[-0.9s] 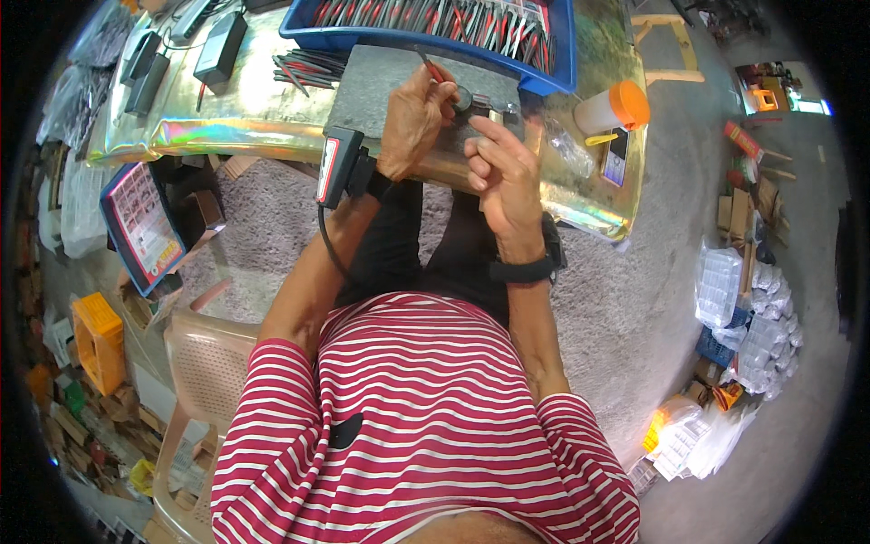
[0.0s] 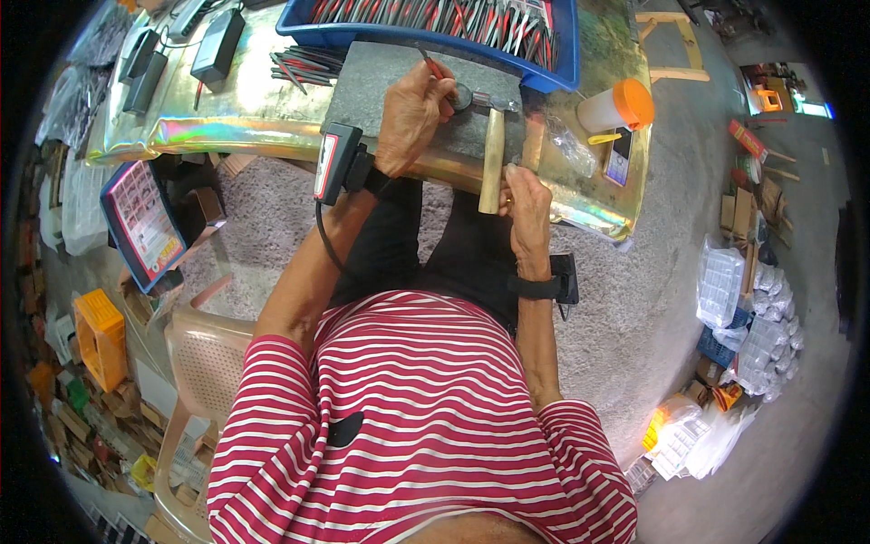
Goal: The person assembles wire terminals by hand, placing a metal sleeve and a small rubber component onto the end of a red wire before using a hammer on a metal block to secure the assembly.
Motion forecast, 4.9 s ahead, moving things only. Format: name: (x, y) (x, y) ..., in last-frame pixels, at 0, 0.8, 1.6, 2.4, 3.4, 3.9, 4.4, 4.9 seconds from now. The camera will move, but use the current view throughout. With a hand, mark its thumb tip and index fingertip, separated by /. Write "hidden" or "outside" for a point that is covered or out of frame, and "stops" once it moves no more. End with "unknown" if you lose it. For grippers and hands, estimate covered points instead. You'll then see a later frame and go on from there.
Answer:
wooden-handled hammer: (495, 147) (495, 147) (503, 146) (545, 120) (602, 96) (558, 127) (500, 148) (496, 149)
red and black wire piece: (436, 69) (456, 80) (466, 76) (471, 80) (481, 81) (478, 83) (464, 35) hidden
left hand: (452, 82)/(452, 82) (456, 95)/(459, 86) (466, 98)/(463, 87) (462, 94)/(469, 87) (468, 96)/(473, 85) (464, 96)/(469, 86) (474, 50)/(470, 54) (484, 16)/(469, 9)
right hand: (511, 168)/(498, 178) (490, 167)/(478, 177) (505, 161)/(490, 165) (546, 148)/(535, 162) (597, 142)/(600, 145) (554, 152)/(552, 167) (503, 158)/(481, 177) (551, 156)/(542, 160)

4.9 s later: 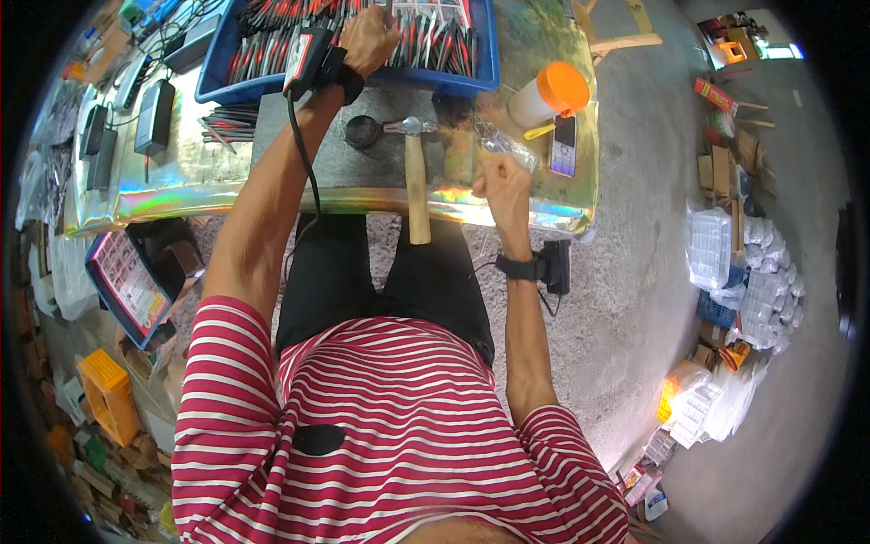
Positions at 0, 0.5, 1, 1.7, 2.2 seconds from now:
left hand: (395, 30)/(381, 26) (388, 42)/(380, 26) (281, 67)/(274, 48) (233, 134)/(225, 132) (228, 132)/(207, 129)
right hand: (486, 161)/(479, 167) (490, 150)/(488, 148) (484, 148)/(490, 146) (493, 146)/(505, 157) (491, 144)/(496, 149)

